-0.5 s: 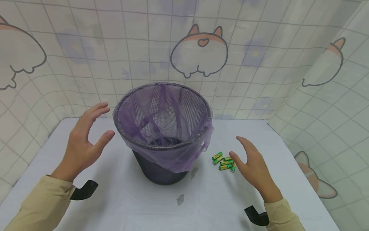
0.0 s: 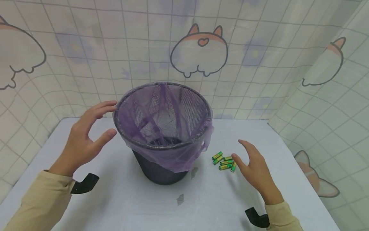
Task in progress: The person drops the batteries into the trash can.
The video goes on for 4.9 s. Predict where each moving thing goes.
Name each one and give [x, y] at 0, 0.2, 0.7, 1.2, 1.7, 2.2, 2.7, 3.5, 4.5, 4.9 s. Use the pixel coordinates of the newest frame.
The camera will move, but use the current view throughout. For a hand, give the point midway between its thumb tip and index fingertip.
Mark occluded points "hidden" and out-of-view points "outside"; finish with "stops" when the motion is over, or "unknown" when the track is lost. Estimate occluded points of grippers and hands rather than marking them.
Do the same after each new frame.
green and yellow battery: [234, 167] [234, 167] [234, 167] [234, 167] [234, 167] [234, 167] [234, 167] [233, 166] [235, 159] [234, 157]
right hand: [233, 147] [233, 148] [233, 152] [233, 159] [234, 162] [235, 164] [231, 163] [232, 164] [233, 158] [233, 156]

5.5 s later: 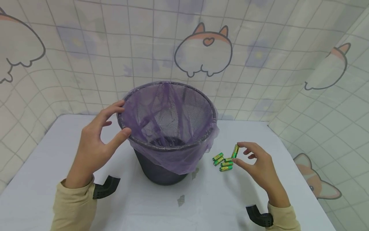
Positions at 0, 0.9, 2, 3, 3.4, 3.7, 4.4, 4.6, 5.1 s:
green and yellow battery: [235, 151] [236, 143] [222, 124] [217, 116] [212, 113] [209, 110] [201, 106] [198, 104] [193, 103]
right hand: [233, 151] [234, 143] [221, 125] [217, 118] [212, 114] [208, 111] [201, 107] [198, 106] [193, 105]

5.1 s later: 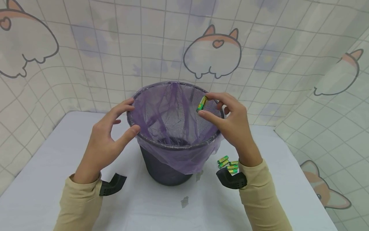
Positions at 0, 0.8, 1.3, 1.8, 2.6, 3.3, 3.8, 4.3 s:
right hand: [201, 106] [198, 108] [200, 108] [204, 108] [212, 111] [216, 113] [221, 117] [225, 120]

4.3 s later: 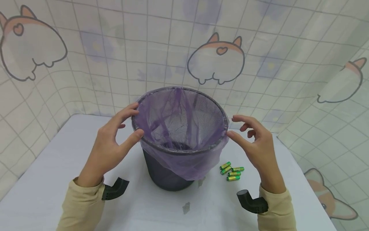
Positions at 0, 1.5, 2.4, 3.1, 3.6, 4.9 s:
right hand: [229, 125] [236, 134] [238, 140] [239, 143] [239, 145] [237, 151]

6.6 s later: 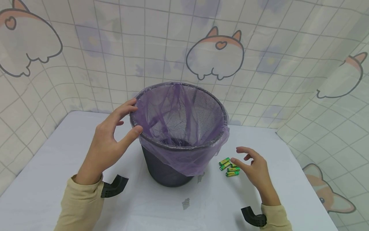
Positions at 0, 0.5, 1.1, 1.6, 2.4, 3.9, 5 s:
right hand: [231, 152] [229, 154] [228, 155] [227, 156] [224, 159] stops

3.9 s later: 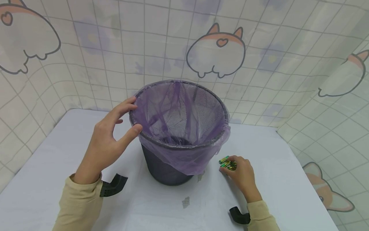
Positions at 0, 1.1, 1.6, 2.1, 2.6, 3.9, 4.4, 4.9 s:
green and yellow battery: [225, 164] [227, 162] [228, 161] [230, 160] [231, 159] [234, 156] stops
right hand: [222, 162] [224, 160] [225, 159] [225, 158] [227, 156] [231, 154] stops

